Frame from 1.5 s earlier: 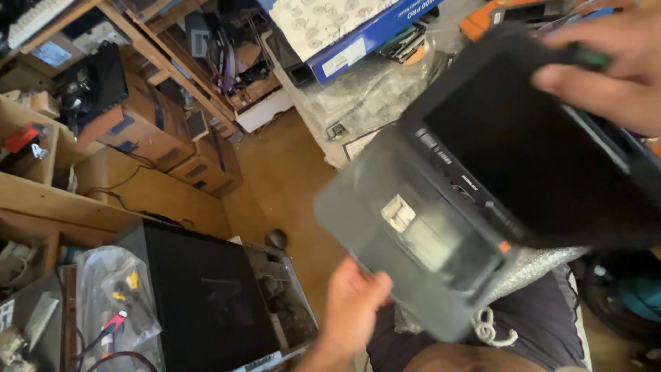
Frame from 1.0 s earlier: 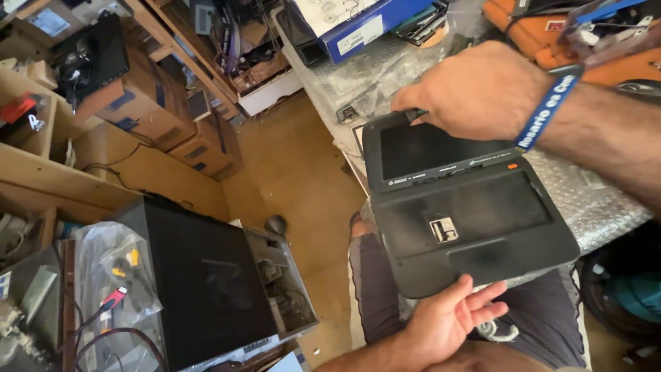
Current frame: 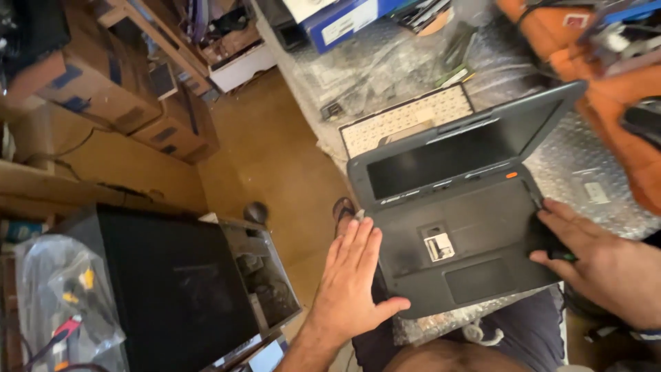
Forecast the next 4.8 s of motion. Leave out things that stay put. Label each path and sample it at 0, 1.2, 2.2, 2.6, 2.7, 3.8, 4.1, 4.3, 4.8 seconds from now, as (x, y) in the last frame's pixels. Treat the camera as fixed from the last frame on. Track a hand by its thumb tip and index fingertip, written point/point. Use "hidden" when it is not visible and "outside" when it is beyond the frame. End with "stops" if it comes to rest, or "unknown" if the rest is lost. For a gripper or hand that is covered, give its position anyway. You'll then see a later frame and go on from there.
green and black screwdriver: (560, 254) (581, 247) (496, 290) (485, 314) (488, 317) (510, 320) (484, 327) (492, 337) (501, 230)
small clear plastic screw case: (596, 192) (550, 221) (454, 255) (447, 269) (447, 272) (469, 284) (466, 274) (469, 280) (486, 252)
left hand: (408, 303)/(377, 232) (432, 290)/(426, 255) (420, 239)/(458, 222) (408, 252)/(454, 236) (405, 256)/(455, 239) (422, 264)/(477, 242) (428, 260)/(474, 236) (428, 256)/(476, 238) (453, 268)/(512, 253)
right hand: (537, 257)/(543, 209) (549, 251)/(573, 206) (462, 294)/(463, 267) (486, 300)/(456, 280) (494, 302)/(457, 285) (479, 319)/(475, 299) (489, 316)/(471, 295) (493, 301)/(489, 311) (490, 232)/(490, 217)

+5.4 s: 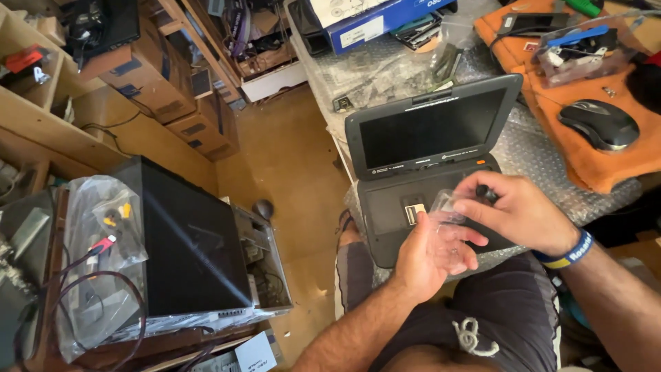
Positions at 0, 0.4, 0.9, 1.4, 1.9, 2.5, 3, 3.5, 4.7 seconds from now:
green and black screwdriver: (486, 193) (512, 173) (490, 162) (555, 198) (516, 193) (516, 200) (486, 219) (501, 254) (464, 278)
small clear plastic screw case: (448, 209) (477, 205) (469, 186) stops
left hand: (420, 212)/(464, 216) (430, 221)/(443, 211) (393, 233)/(416, 230) (364, 250)/(387, 245) (356, 252)/(379, 248) (414, 224)/(414, 215) (431, 221)/(422, 216) (372, 236)/(367, 255) (390, 261)/(387, 256)
right hand: (458, 204)/(459, 199) (484, 181)/(488, 177) (472, 169)/(476, 155) (561, 195)/(554, 194) (515, 193)/(518, 189) (527, 195)/(517, 195) (493, 220)/(486, 214) (508, 259)/(506, 249) (469, 288)/(466, 270)

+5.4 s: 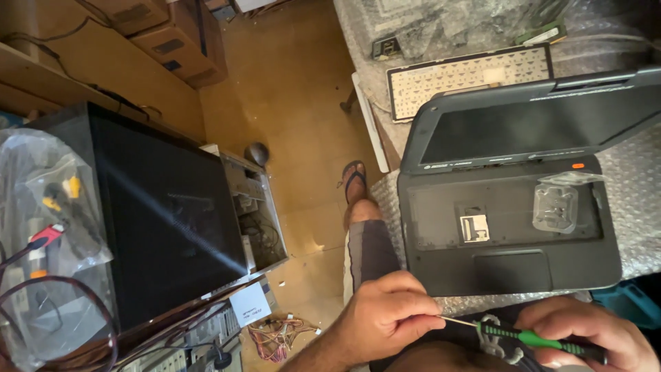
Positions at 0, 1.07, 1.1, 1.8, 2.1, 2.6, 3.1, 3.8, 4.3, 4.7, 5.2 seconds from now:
green and black screwdriver: (532, 338) (591, 246) (589, 231) (542, 187) (534, 186) (515, 177) (513, 177) (507, 174) (505, 183) stops
left hand: (443, 321)/(440, 310) (457, 290)/(435, 235) (454, 288)/(433, 236) (420, 280)/(405, 247) (422, 280)/(408, 247) (452, 252)/(449, 237) (467, 230)/(468, 213) (480, 240)/(477, 214) stops
right hand: (543, 358)/(539, 330) (580, 264)/(580, 237) (578, 252)/(588, 222) (545, 205)/(569, 172) (534, 205)/(558, 175) (499, 189)/(537, 173) (508, 185)/(528, 169) (502, 187)/(522, 171) (496, 195)/(511, 169) (504, 186)/(517, 172) (501, 193)/(508, 166)

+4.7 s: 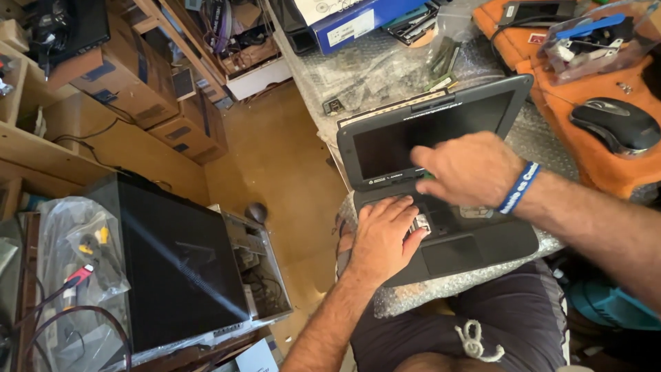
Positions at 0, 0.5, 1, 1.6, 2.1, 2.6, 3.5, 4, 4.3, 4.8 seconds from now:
green and black screwdriver: (427, 177) (425, 179) (425, 180) (425, 177) hidden hidden (544, 216) (536, 212) (540, 216) (549, 212)
left hand: (425, 232)/(417, 210) (425, 232)/(417, 210) (428, 197)/(416, 182) (429, 185)/(424, 186) (425, 188)/(423, 188) (427, 185)/(429, 185) (381, 269)/(381, 250) (394, 264)/(395, 247) (443, 227)/(446, 212) (484, 204)/(482, 197)
right hand: (423, 181)/(432, 171) (423, 188)/(425, 169) (427, 190)/(424, 167) (426, 190)/(429, 167) (419, 184)/(430, 167) (420, 180)/(431, 164) (540, 225)/(553, 213) (531, 221)/(543, 209) (538, 223)/(548, 213) (546, 219)/(558, 209)

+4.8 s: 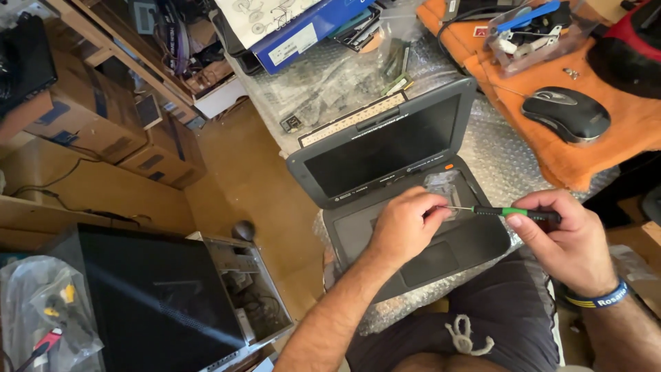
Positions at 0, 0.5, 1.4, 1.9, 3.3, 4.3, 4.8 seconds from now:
green and black screwdriver: (513, 212) (532, 214) (521, 270) (493, 287) (500, 283) (558, 223) (573, 233)
left hand: (449, 211)/(446, 204) (444, 204)/(452, 195) (435, 270)/(427, 265) (416, 292)/(416, 290) (420, 289)/(412, 268) (364, 313)/(365, 298) (370, 324)/(361, 306)
right hand: (511, 219)/(522, 208) (527, 221)/(539, 210) (522, 283)/(528, 266) (494, 301)/(495, 282) (499, 295)/(499, 275) (551, 232)/(564, 217) (564, 241)/(573, 227)

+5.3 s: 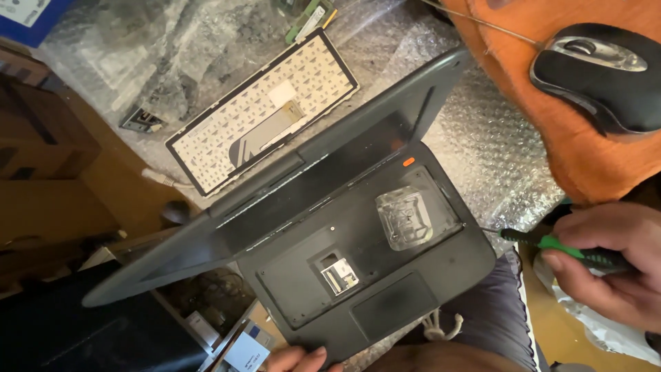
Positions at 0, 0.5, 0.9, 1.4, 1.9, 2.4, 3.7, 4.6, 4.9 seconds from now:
green and black screwdriver: (559, 245) (541, 240) (517, 234) (501, 217) (503, 220) hidden (495, 213) (486, 221) (474, 227)
left hand: (326, 369)/(317, 352) (341, 355)/(324, 346) (341, 358)/(326, 345) (336, 363)/(323, 348) (335, 365)/(322, 351) (334, 365)/(323, 351) (492, 235)/(475, 237) (497, 238)/(476, 233) (490, 239)/(485, 222)
right hand: (541, 257)/(573, 259) (532, 257)/(544, 229) (501, 255)/(549, 240) (492, 233)/(537, 205) (478, 242)/(533, 214) (467, 243)/(539, 225) (477, 238)/(524, 199) (482, 240)/(506, 204) (468, 242)/(526, 206)

